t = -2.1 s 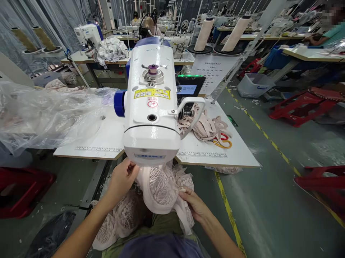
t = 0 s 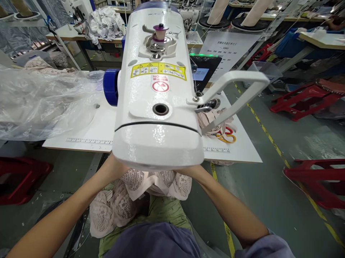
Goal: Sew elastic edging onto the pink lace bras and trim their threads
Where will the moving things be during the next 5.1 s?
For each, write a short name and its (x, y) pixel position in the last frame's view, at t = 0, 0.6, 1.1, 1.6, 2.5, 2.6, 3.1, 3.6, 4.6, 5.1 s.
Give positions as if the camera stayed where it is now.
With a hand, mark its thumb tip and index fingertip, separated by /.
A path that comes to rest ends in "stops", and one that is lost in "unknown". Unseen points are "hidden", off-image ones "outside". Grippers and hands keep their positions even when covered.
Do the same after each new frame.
pink lace bra: (155, 181) (157, 181) (158, 181) (163, 185) (151, 188) (150, 187) (155, 185) (154, 183) (168, 180) (161, 184)
pink lace bra: (112, 209) (112, 209) (112, 209) (112, 209) (112, 209) (112, 209) (112, 209) (112, 209) (112, 209) (103, 222)

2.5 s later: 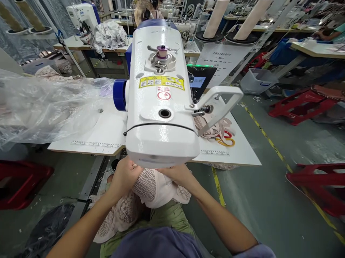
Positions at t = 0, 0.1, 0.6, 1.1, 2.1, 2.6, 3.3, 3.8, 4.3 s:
pink lace bra: (155, 186) (154, 186) (158, 185) (157, 184) (170, 182) (163, 187) (164, 190) (164, 190) hidden
pink lace bra: (119, 217) (119, 217) (119, 217) (119, 217) (119, 217) (109, 220) outside hidden hidden
left hand: (143, 163)/(139, 171) (143, 162)/(141, 167) (133, 166)/(132, 162) (156, 203)/(143, 184) (155, 198)/(166, 185) (102, 221)/(98, 231) (139, 214)/(138, 219) (168, 209)/(156, 220) (143, 165)/(135, 176)
right hand: (155, 166)/(161, 170) (154, 166)/(159, 169) (159, 167)/(166, 173) (168, 171)/(174, 180) (196, 183)/(198, 177) (161, 189)/(169, 173) outside (168, 218)/(168, 207) (157, 167)/(160, 173)

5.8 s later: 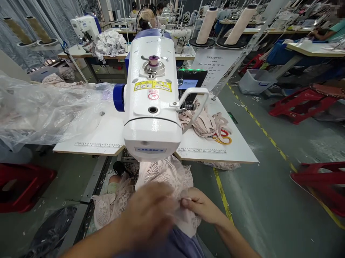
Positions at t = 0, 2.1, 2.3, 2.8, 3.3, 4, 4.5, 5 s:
pink lace bra: (166, 188) (156, 176) (154, 177) (157, 177) (161, 199) (154, 180) (157, 180) (158, 182)
left hand: (165, 210)/(171, 198) (139, 155)/(129, 157) (138, 156)/(126, 158) (141, 156)/(139, 155) (162, 208)/(163, 182) (140, 159)/(139, 163) (135, 159)/(135, 158) (157, 198)/(141, 177)
right hand: (181, 203)/(184, 215) (158, 162)/(159, 160) (166, 159)/(160, 155) (178, 165)/(173, 164) (158, 199)/(159, 207) (153, 162)/(164, 171) (155, 163)/(169, 169) (167, 167)/(175, 176)

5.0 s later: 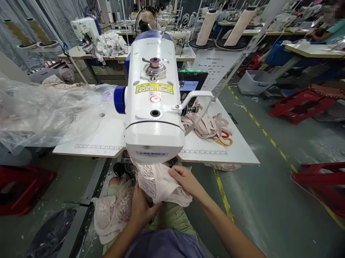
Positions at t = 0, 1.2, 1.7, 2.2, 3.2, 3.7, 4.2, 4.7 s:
pink lace bra: (113, 213) (106, 219) (97, 244) (154, 233) (151, 152) (151, 163) (161, 179) (173, 189)
left hand: (158, 201)/(142, 179) (108, 206)/(106, 209) (121, 225)/(119, 238) unknown
right hand: (168, 169)/(177, 178) (164, 186)/(168, 173) outside/(124, 245) (179, 240)/(182, 235) (156, 166)/(163, 170) (159, 171)/(156, 164) (170, 190)/(169, 194) (187, 198)/(185, 205)

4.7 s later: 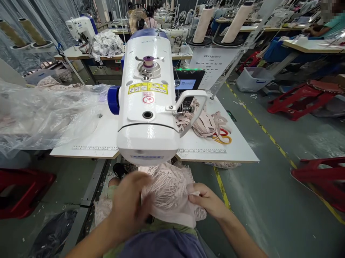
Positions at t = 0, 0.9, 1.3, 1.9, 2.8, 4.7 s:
pink lace bra: (168, 193) (157, 186) (158, 184) (157, 183) (167, 179) (158, 183)
left hand: (150, 193)/(153, 181) (144, 167)/(135, 176) (143, 162)/(139, 164) (137, 155)/(131, 163) (142, 188)/(146, 181) (157, 203)/(147, 186)
right hand: (186, 199)/(184, 206) (155, 171)/(159, 174) (155, 164)/(160, 168) (161, 164)/(159, 153) (189, 166)/(187, 167) (166, 172)/(174, 181)

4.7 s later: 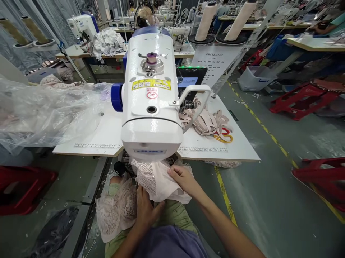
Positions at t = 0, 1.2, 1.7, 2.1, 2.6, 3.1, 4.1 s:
pink lace bra: (159, 181) (169, 179) (169, 179) (169, 179) hidden hidden hidden
pink lace bra: (116, 211) (118, 214) (141, 229) (178, 217) (158, 185) (155, 183) (170, 189)
left hand: (158, 200)/(148, 183) (102, 220)/(101, 230) (133, 201)/(132, 208) (168, 200)/(155, 207) (144, 165)/(135, 177) (139, 163)/(138, 167) (169, 212)/(175, 194)
right hand: (168, 169)/(175, 178) (138, 216)/(135, 208) unknown

